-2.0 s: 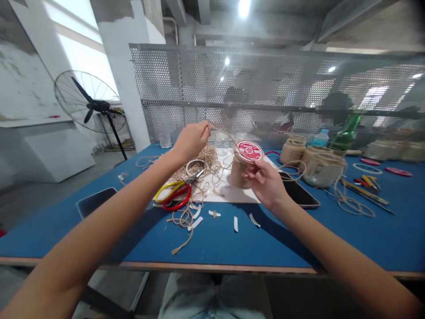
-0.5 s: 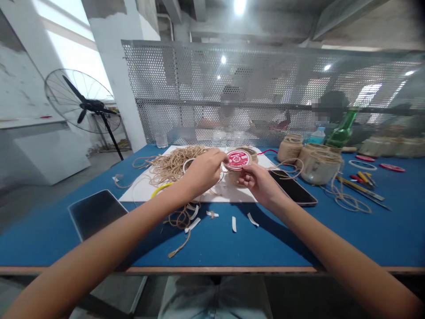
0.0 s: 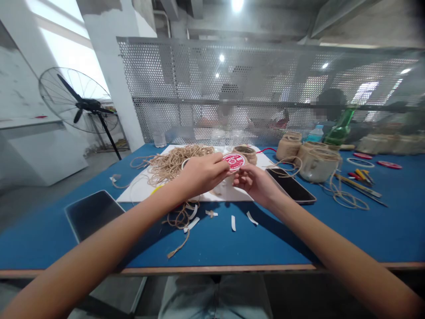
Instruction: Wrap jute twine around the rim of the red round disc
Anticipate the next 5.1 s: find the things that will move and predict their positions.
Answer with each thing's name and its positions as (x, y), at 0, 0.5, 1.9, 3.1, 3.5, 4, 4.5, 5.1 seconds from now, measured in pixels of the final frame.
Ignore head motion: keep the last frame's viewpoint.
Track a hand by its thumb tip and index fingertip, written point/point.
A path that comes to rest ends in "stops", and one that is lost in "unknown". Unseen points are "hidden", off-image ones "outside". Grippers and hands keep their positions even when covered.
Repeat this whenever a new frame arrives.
red and white round disc: (233, 162) (231, 165) (232, 165) (230, 165) (231, 163) (232, 164) (232, 166) (228, 170)
left hand: (229, 174)/(224, 171) (224, 174)/(223, 173) (222, 175)/(232, 171) (222, 177)/(230, 174) (219, 176)/(227, 173) (215, 170)/(223, 170) (219, 176)/(223, 172) (220, 173)/(224, 171)
right hand: (240, 168)/(239, 169) (238, 171)/(234, 171) (239, 169)/(236, 172) (234, 174)/(234, 178) (235, 173)/(236, 176) (237, 172)/(237, 176) (236, 173)/(236, 176) (237, 165)/(228, 173)

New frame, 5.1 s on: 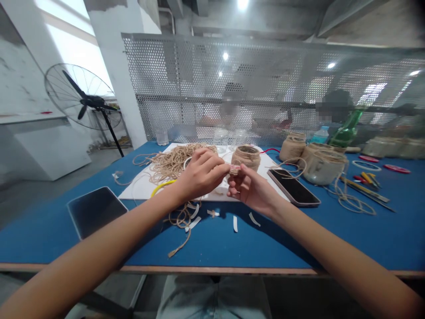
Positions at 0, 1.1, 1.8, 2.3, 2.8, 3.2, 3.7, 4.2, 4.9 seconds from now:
left hand: (224, 173)/(229, 171) (225, 183)/(230, 180) (224, 182)/(234, 178) (224, 181)/(233, 178) (223, 178)/(227, 175) (225, 180)/(233, 176) (223, 179)/(232, 177) (227, 185)/(235, 177) (223, 179)/(230, 176)
right hand: (242, 165)/(233, 173) (237, 175)/(236, 182) (238, 172)/(237, 181) (239, 170)/(238, 180) (233, 172)/(228, 179) (234, 176)/(231, 178) (239, 175)/(234, 174) (240, 174)/(236, 173) (235, 173)/(234, 182)

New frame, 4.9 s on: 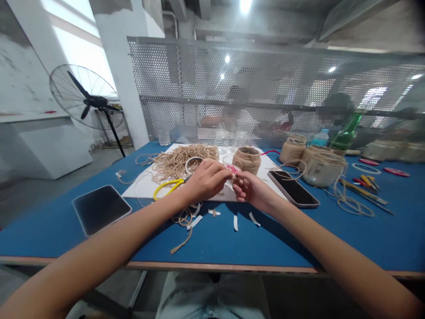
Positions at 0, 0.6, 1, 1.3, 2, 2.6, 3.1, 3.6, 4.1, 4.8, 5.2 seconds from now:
right hand: (236, 173)/(235, 181) (235, 173)/(233, 183) (235, 176)/(234, 184) (237, 174)/(235, 182) (239, 172)/(238, 182) (241, 166)/(236, 178) (237, 171)/(233, 180) (236, 174)/(237, 183) (238, 171)/(240, 182) (240, 170)/(242, 179) (240, 168)/(238, 178)

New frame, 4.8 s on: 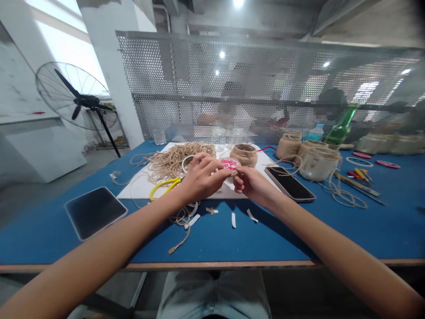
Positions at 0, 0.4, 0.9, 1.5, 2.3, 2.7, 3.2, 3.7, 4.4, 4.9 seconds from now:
right hand: (236, 167)/(239, 177) (236, 165)/(235, 176) (233, 169)/(229, 175) (234, 170)/(237, 178) (235, 170)/(236, 178) (235, 171)/(236, 178) (235, 174)/(236, 179) (236, 174)/(237, 178) (240, 164)/(240, 174) (234, 170)/(238, 178)

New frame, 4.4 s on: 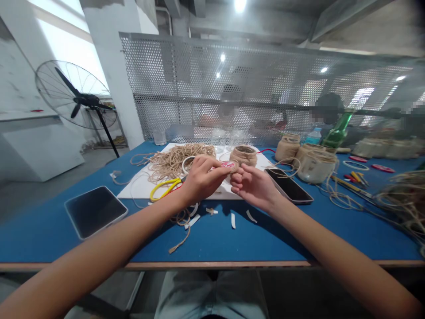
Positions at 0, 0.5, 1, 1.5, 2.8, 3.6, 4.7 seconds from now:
right hand: (241, 165)/(241, 175) (235, 171)/(239, 179) (237, 168)/(243, 177) (238, 169)/(243, 177) (234, 174)/(239, 182) (240, 169)/(243, 177) (240, 171)/(245, 176)

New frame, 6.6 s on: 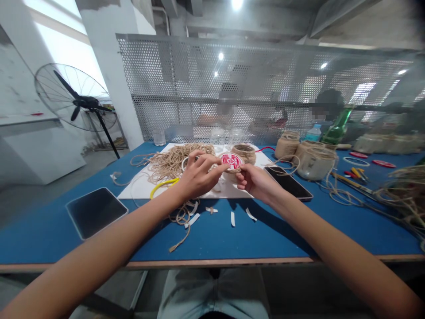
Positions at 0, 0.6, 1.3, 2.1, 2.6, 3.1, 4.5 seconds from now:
red and white round disc: (230, 161) (231, 160) (230, 163) (230, 166) (227, 166) (226, 162) (241, 153)
jute twine strand: (226, 171) (222, 169) (229, 174) (231, 175) (229, 175) (228, 170) (221, 159)
left hand: (218, 173)/(228, 167) (215, 170)/(223, 166) (216, 172)/(231, 172) (220, 177)/(231, 174) (218, 175)/(228, 174) (220, 173)/(228, 169) (213, 169)/(211, 159)
right hand: (237, 167)/(240, 173) (239, 166)/(241, 173) (238, 168)/(239, 175) (236, 170)/(238, 175) (237, 165)/(232, 173) (233, 172)/(230, 171) (251, 160)/(254, 165)

